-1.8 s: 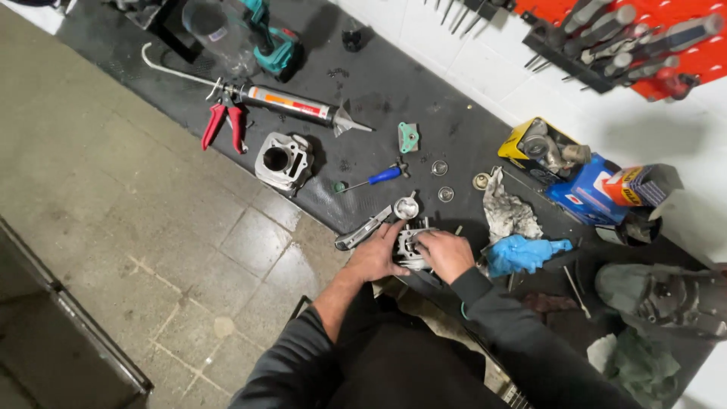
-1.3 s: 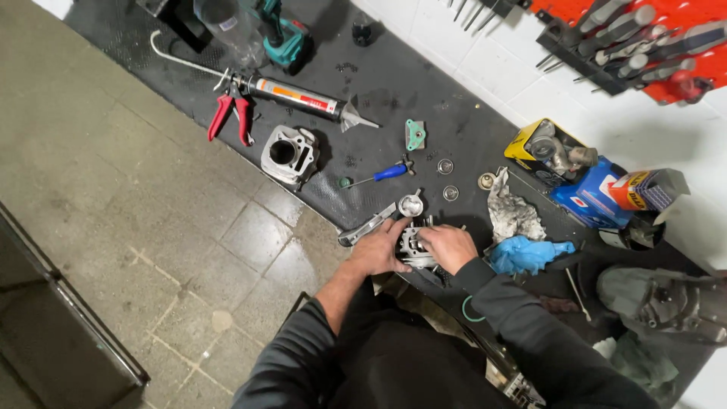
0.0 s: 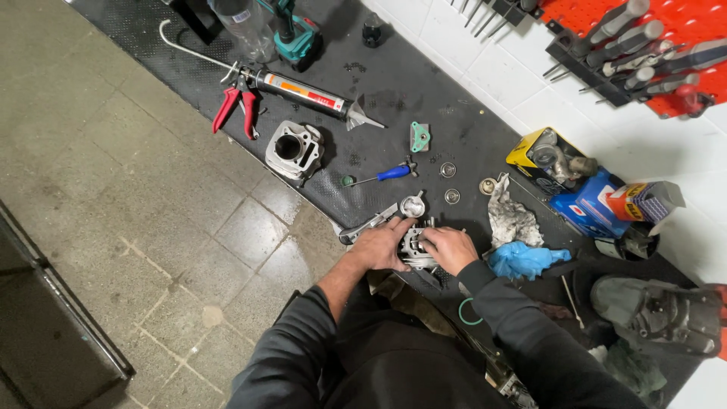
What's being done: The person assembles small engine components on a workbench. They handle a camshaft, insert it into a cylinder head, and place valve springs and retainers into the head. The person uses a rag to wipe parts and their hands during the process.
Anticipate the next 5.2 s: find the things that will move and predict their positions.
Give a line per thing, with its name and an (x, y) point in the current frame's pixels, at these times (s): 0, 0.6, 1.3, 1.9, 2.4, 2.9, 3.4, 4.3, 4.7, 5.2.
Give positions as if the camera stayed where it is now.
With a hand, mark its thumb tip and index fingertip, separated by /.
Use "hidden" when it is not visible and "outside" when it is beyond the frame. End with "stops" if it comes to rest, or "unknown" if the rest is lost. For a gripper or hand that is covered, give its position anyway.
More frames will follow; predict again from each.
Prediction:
silver finned cylinder head: (418, 248) (418, 247) (417, 248) (418, 245) (429, 248) (429, 248) (429, 248) (429, 248) (439, 255) (441, 254)
small steel camshaft: hidden hidden (431, 241) (434, 243) (440, 270) (453, 283) (465, 296) (425, 303) (451, 296) (450, 291)
left hand: (405, 274)/(414, 219) (404, 274)/(413, 220) (399, 265)/(394, 229) (396, 263)/(392, 238) (428, 265)/(432, 252) (436, 277)/(439, 268) (450, 291)/(454, 280) (423, 299)/(424, 283) (420, 253)/(419, 238) (434, 256)/(430, 245)
right hand: (422, 244)/(426, 238) (421, 244)/(426, 238) (428, 244)/(429, 235) (442, 248)/(443, 244) (453, 271)/(455, 274) (464, 281)/(457, 296) (475, 296)/(470, 311) (425, 314)/(418, 317) (454, 300)/(443, 299) (456, 292)/(444, 294)

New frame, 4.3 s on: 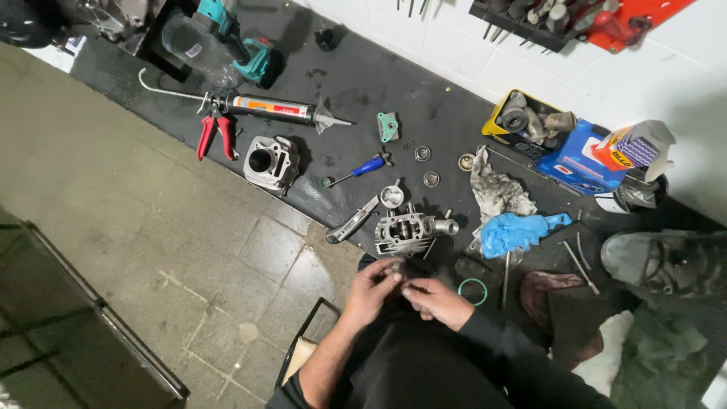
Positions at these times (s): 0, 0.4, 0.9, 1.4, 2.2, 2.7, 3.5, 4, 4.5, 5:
small steel camshaft: (404, 279) (436, 268) (435, 263) (437, 224) stops
left hand: (399, 275)/(400, 259) (395, 232)/(393, 218) (410, 232)/(404, 222) (410, 230)/(407, 220) (413, 264)/(404, 198) stops
right hand: (407, 290)/(401, 294) (438, 271)/(429, 272) (440, 263)/(430, 267) (435, 232)/(432, 226) (428, 226)/(432, 221) stops

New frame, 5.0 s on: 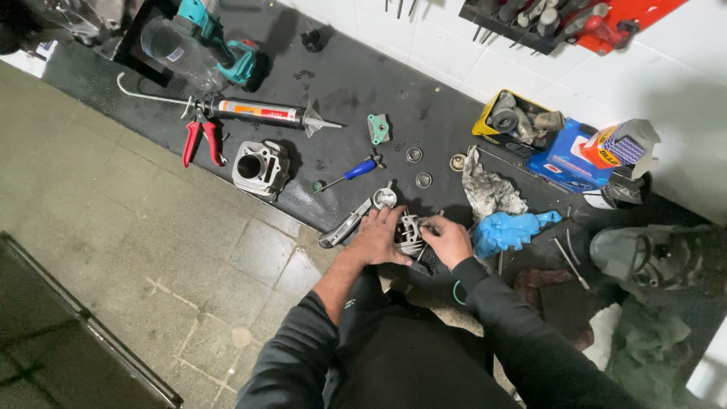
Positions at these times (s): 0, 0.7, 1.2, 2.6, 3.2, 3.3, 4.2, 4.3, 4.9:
small steel camshaft: (426, 226) (427, 225) (427, 224) (434, 218) (405, 203) stops
left hand: (407, 266)/(401, 205) (402, 265)/(403, 211) (404, 269)/(401, 210) (403, 267)/(400, 212) (409, 261)/(386, 211) stops
right hand: (422, 230)/(425, 224) (423, 231)/(426, 224) (422, 230)/(427, 224) (429, 221)/(432, 212) (403, 205)/(405, 203) stops

